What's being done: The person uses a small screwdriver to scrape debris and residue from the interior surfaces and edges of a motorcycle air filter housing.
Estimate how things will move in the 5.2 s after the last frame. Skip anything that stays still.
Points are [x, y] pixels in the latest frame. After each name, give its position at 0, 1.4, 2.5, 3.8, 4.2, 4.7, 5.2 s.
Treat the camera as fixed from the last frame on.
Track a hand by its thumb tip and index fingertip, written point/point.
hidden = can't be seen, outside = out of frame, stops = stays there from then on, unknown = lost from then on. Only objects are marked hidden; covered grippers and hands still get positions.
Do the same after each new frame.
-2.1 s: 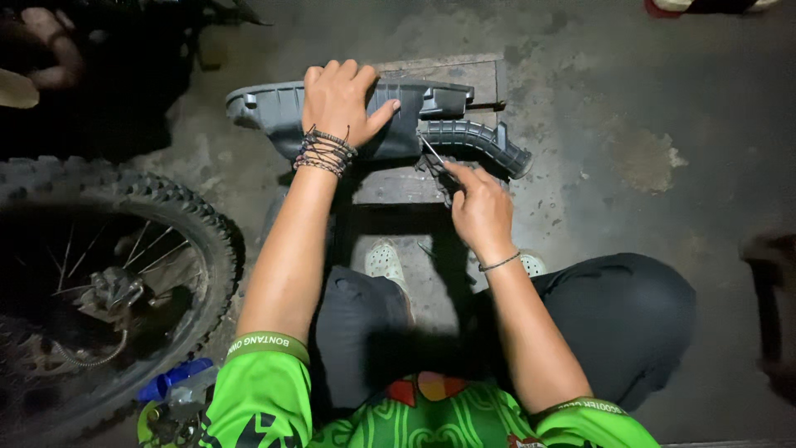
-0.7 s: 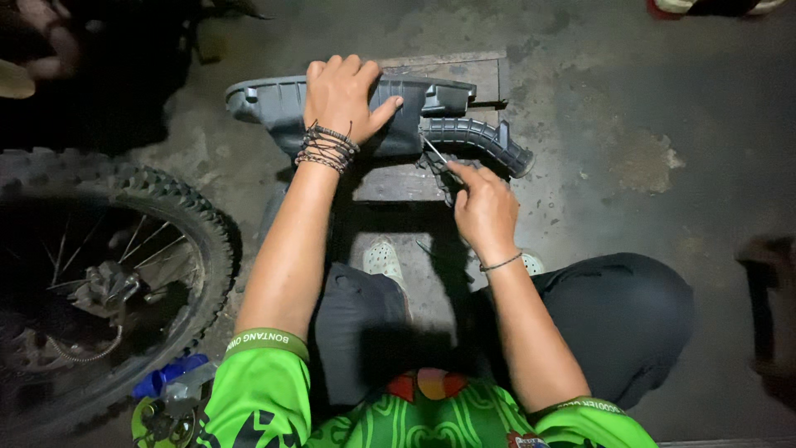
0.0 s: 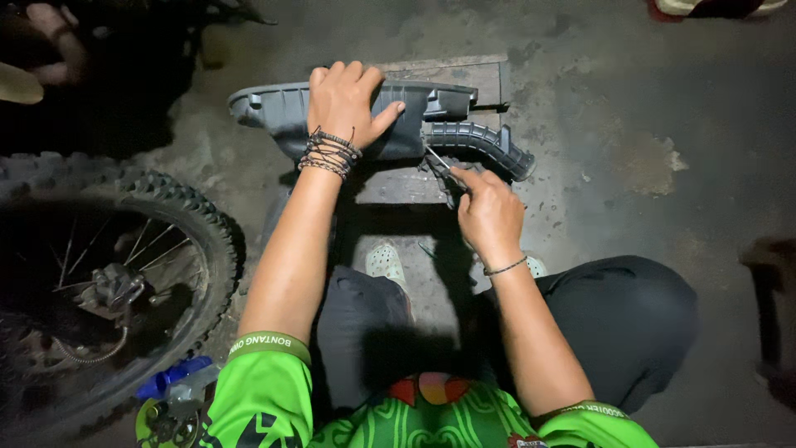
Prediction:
small black-handled screwdriver: [451, 171] [452, 170] [452, 170] [447, 166] [436, 170] stops
right hand: [474, 197]/[455, 170] [473, 195]/[455, 170] [473, 197]/[455, 168] [469, 197]/[450, 165] [451, 199]/[438, 170] [440, 193]/[435, 164] [438, 191]/[434, 165]

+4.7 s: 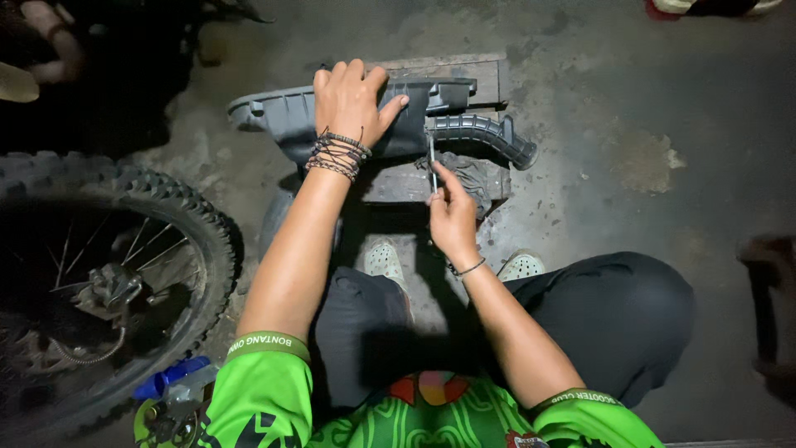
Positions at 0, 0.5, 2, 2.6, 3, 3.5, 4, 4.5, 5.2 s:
small black-handled screwdriver: [433, 167] [432, 167] [437, 166] [440, 163] [448, 160] stops
right hand: [440, 191]/[434, 162] [437, 189]/[434, 163] [449, 197]/[439, 166] [458, 198]/[442, 162] [465, 195]/[451, 158] [465, 195]/[450, 163] [461, 198]/[447, 166] [466, 193]/[451, 161] [464, 199]/[446, 167]

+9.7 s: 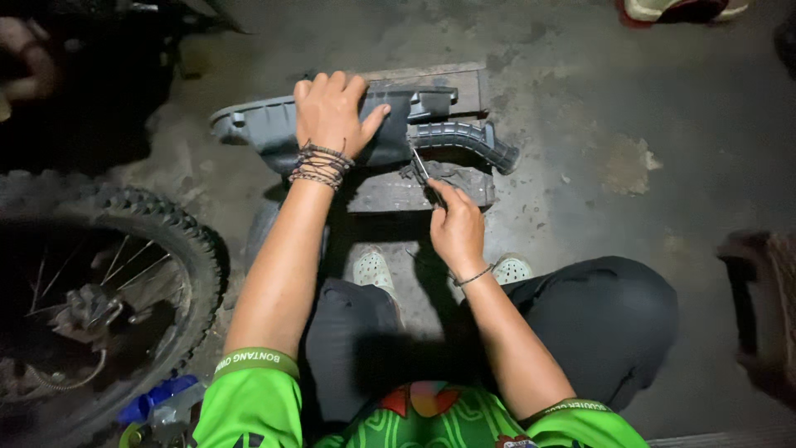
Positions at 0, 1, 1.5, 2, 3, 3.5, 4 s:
right hand: [445, 209]/[429, 181] [448, 209]/[430, 178] [450, 202]/[433, 173] [430, 199]/[424, 175] [437, 197]/[425, 170] [448, 202]/[429, 169] [448, 202]/[429, 168]

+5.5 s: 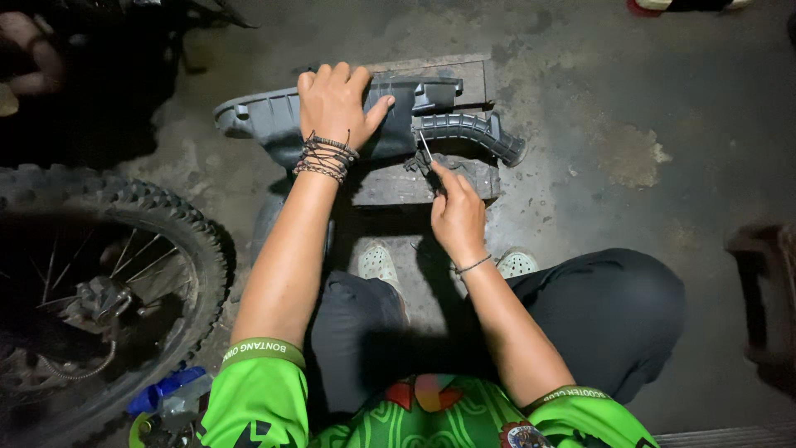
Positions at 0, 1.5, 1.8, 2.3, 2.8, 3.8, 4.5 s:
small black-handled screwdriver: [430, 163] [479, 143] [464, 127] [459, 113] [456, 117] stops
left hand: [390, 96]/[365, 83] [391, 126]/[366, 108] [392, 117]/[369, 98] [391, 108]/[370, 90] stops
right hand: [448, 197]/[434, 163] [506, 154]/[477, 148] [492, 135]/[473, 128] [486, 117]/[462, 111] [479, 116]/[458, 115] [472, 119]/[471, 128] [469, 118]/[467, 130]

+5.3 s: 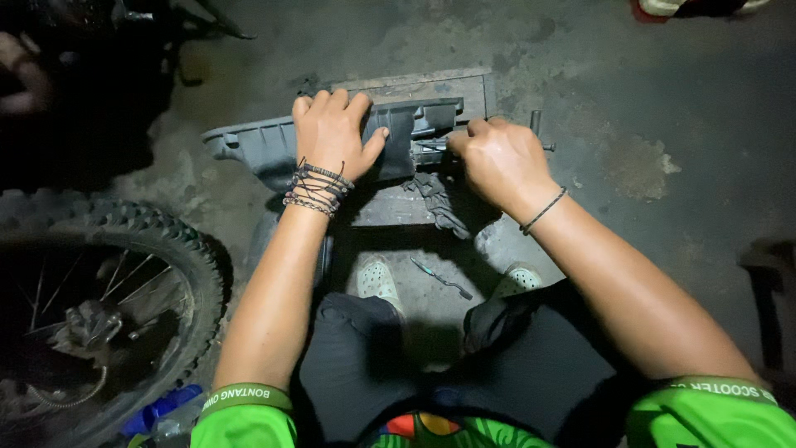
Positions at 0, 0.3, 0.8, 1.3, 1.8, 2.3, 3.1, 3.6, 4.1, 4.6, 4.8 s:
right hand: [464, 144]/[466, 157] [464, 142]/[466, 157] [466, 141]/[466, 155] [466, 150]/[464, 159] [467, 145]/[467, 161] [465, 147]/[469, 162] [483, 154]/[469, 157] [480, 148]/[465, 146] [483, 151]/[464, 148] [479, 145]/[465, 142] [475, 150]/[463, 145]

